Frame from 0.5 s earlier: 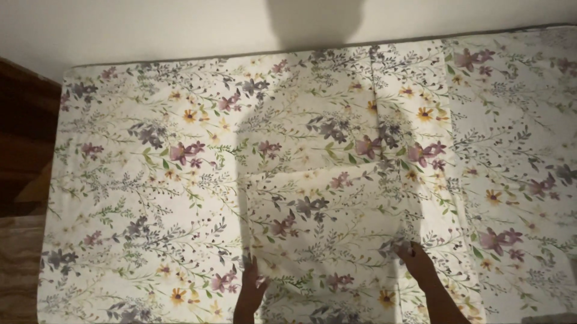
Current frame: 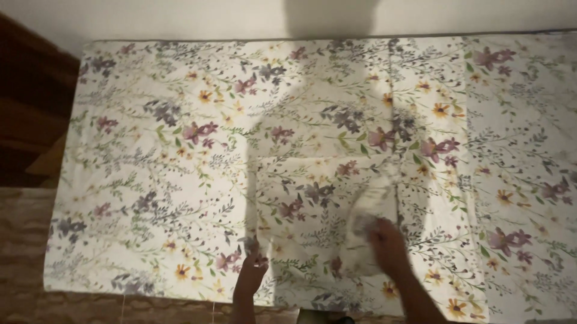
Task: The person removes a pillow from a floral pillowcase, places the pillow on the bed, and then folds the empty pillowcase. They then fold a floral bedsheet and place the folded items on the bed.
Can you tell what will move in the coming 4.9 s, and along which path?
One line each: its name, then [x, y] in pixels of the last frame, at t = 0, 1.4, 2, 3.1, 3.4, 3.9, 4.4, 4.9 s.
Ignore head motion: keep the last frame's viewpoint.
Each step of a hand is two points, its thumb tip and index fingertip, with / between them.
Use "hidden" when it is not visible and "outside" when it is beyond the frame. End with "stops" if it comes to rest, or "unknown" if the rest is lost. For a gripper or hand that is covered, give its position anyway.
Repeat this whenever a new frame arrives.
floral pillowcase: [317, 230] [287, 223] [290, 213] outside outside outside hidden hidden
left hand: [266, 265]/[257, 240] [267, 256]/[259, 233] [272, 264]/[256, 244] outside outside outside outside outside
right hand: [368, 230]/[365, 233] [285, 167]/[285, 158] [318, 221]/[329, 221] outside outside outside outside outside

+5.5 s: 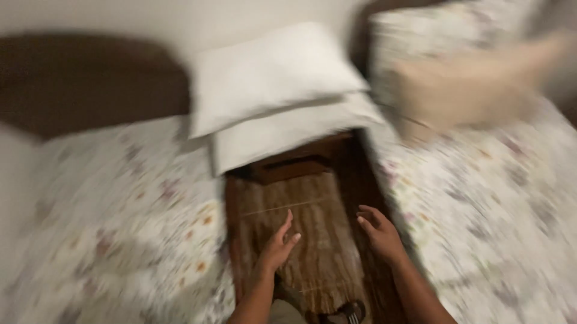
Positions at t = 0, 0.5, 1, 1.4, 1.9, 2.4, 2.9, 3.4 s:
floral bedsheet: [117, 283] [117, 283] [117, 283] [133, 282] [99, 294] outside outside outside
left hand: [300, 234]/[290, 212] [235, 224]/[227, 212] [221, 237]/[215, 235] [232, 230]/[224, 230] [163, 219]/[164, 219] [133, 271]/[127, 258] outside outside/[98, 309]
right hand: [360, 220]/[360, 210] [289, 204]/[289, 196] [258, 188]/[263, 175] [261, 200]/[261, 198] [196, 231]/[204, 232] [152, 230]/[156, 236] outside [129, 296]/[133, 295]

